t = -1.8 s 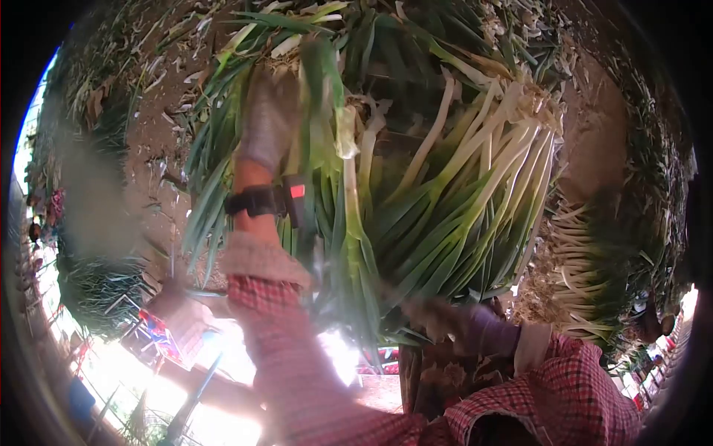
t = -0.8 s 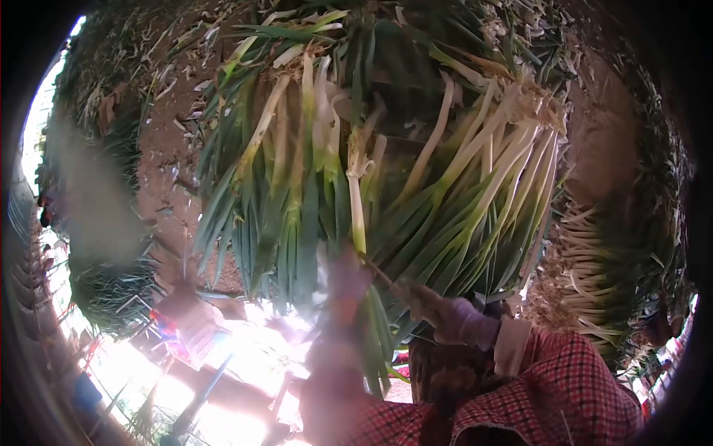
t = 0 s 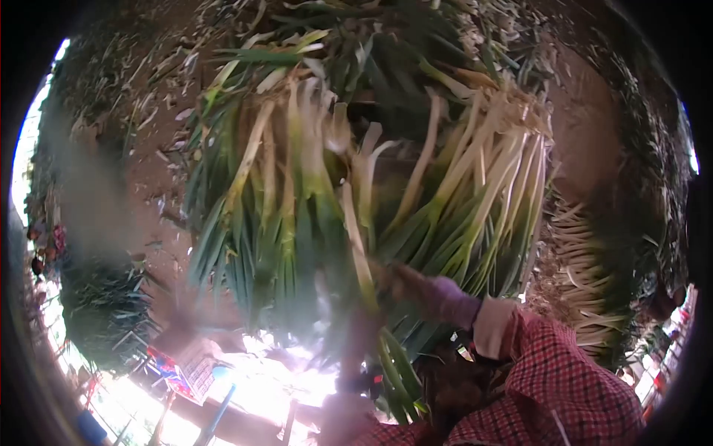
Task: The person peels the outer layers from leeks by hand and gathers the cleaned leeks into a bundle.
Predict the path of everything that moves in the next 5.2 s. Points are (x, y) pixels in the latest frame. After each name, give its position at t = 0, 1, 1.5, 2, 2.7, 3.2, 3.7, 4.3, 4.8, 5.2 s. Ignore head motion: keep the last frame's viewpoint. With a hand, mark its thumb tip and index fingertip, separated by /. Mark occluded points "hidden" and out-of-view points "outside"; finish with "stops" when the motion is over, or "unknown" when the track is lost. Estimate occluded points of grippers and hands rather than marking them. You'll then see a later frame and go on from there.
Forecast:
metal scissors: (390, 277) (475, 250) (364, 264) (382, 278) (411, 274) (405, 242) (418, 254) (403, 323) (389, 281) (392, 266)
long leek with green leaves: (367, 284) (416, 210) hidden hidden hidden hidden hidden hidden hidden hidden
long leek with brownish outer skin: (287, 217) (287, 217) (287, 205) (327, 240) (335, 271) (322, 261) (331, 262) (360, 293) (360, 291) (369, 297)
left hand: (385, 314)/(368, 291) (428, 229)/(407, 206) (299, 235)/(276, 216) (327, 264)/(310, 245) (313, 231)/(311, 220) (329, 270)/(311, 262) (339, 274)/(321, 264) (363, 299)/(363, 287) (371, 301)/(364, 288) (379, 307)/(374, 295)
right hand: (411, 275)/(396, 245) (503, 294)/(493, 241) (409, 286)/(380, 244) (420, 299)/(395, 258) (435, 317)/(408, 285) (424, 307)/(388, 280) (421, 297)/(401, 271) (434, 346)/(416, 313) (408, 295)/(397, 261) (409, 307)/(395, 272)

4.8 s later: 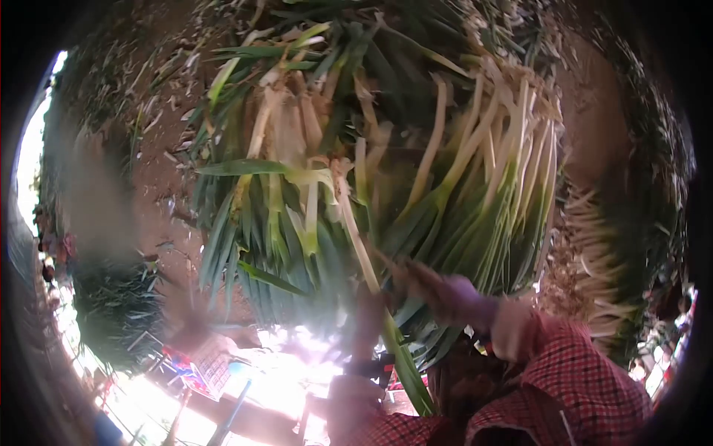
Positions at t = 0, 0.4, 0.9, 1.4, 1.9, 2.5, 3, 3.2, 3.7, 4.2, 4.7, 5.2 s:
metal scissors: (401, 273) (403, 258) (410, 218) (405, 232) (399, 250) (444, 254) (426, 231) (424, 251) (505, 271) (535, 260) (574, 202) (559, 169)
long leek with brownish outer skin: (372, 283) (382, 290) (388, 297) (478, 201) (468, 234) (468, 234) (468, 234) (468, 234) (468, 234) hidden hidden hidden
long leek with curved white stalk: (275, 212) (275, 212) (275, 212) (275, 212) (280, 213) (393, 291) (403, 306) (407, 308) (438, 248) (474, 178) hidden hidden
left hand: (383, 293)/(376, 280) (392, 300)/(387, 287) (400, 304)/(394, 296) (480, 233)/(471, 210) (292, 226)/(270, 218) (405, 299)/(390, 290) (414, 319)/(398, 299) (415, 327)/(402, 308) (452, 265)/(438, 237) (440, 206)/(423, 183) (514, 170)/(489, 129) (508, 171)/(489, 127)
right hand: (421, 286)/(409, 252) (422, 299)/(407, 264) (429, 252)/(410, 220) (501, 303)/(496, 249) (434, 297)/(405, 247) (462, 327)/(442, 289) (441, 287)/(425, 254) (437, 272)/(427, 241) (519, 308)/(524, 265) (535, 285)/(547, 249) (577, 226)/(576, 190) (560, 200)/(558, 168)

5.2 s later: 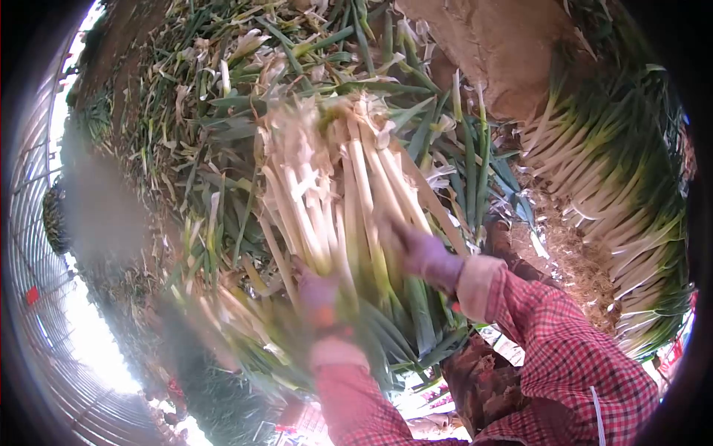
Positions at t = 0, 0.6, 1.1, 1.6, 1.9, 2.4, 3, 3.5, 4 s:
metal scissors: (389, 229) (362, 239) (407, 247) (480, 281) (477, 290) hidden hidden hidden hidden
bundle of peeled leeks: (388, 229) (388, 229) (388, 229) (388, 229) (394, 241) (390, 247) (390, 228) (399, 243) (411, 246)
left hand: (338, 272)/(288, 257) (325, 276)/(292, 254) (319, 273)/(289, 256) (348, 276)/(325, 260) (443, 279)/(443, 269) (426, 297)/(428, 286) (399, 236)/(353, 218) (406, 269)/(379, 253) (413, 274)/(387, 248)
right hand: (406, 269)/(386, 228) (371, 273)/(363, 235) (408, 290)/(407, 253) (486, 308)/(486, 273) (486, 310)/(483, 277) (435, 253)/(429, 230) (414, 268)/(425, 264) (413, 265)/(423, 241) (417, 283)/(413, 266)

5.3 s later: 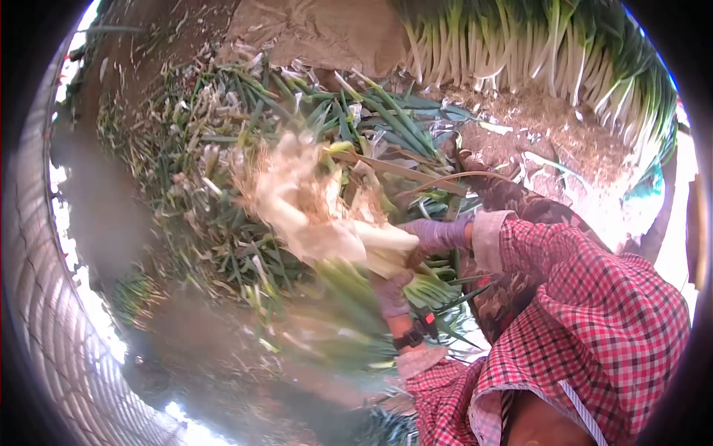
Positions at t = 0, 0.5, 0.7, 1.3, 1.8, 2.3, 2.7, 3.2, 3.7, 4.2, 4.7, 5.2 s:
bundle of peeled leeks: (362, 243) outside outside (377, 421) (394, 364) (395, 365) (402, 393) (412, 419) (402, 427) (412, 400) (431, 389) (436, 387)
strip of leek skin with green leaf: hidden hidden hidden hidden (375, 342) (320, 298) (211, 94) (122, 357) hidden hidden hidden hidden
yellowish strip of leek skin: hidden hidden hidden hidden hidden hidden hidden hidden (291, 360) (249, 362) (313, 353) (155, 270)
left hand: (407, 271)/(378, 249) (383, 417)/(338, 385) outside (409, 430)/(396, 393) (420, 408)/(422, 377) (429, 412)/(430, 381) (436, 415)/(435, 386) (442, 428)/(437, 400) outside/(422, 417) (441, 433)/(428, 397) (449, 417)/(432, 391) (464, 415)/(442, 388)
right hand: (406, 269)/(384, 244) outside/(338, 438) outside outside/(420, 442) (412, 290)/(349, 253) (336, 265)/(315, 257) (248, 119)/(257, 106) (269, 318)/(217, 299) (311, 292)/(282, 272) (222, 302)/(231, 265) (311, 387)/(303, 360) (130, 237)/(135, 224)

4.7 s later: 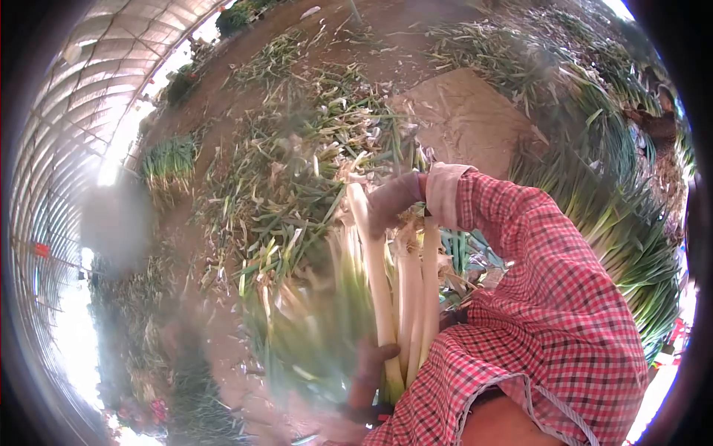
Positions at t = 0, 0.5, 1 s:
bundle of peeled leeks: (403, 307) (393, 331) (361, 363)
yellowish strip of leek skin: (384, 223) (352, 141) (256, 143)
left hand: (393, 346)/(393, 325) (391, 373)/(384, 353) (367, 392)/(366, 376)
right hand: (372, 231)/(371, 227) (352, 122)/(354, 122) (296, 175)/(287, 166)

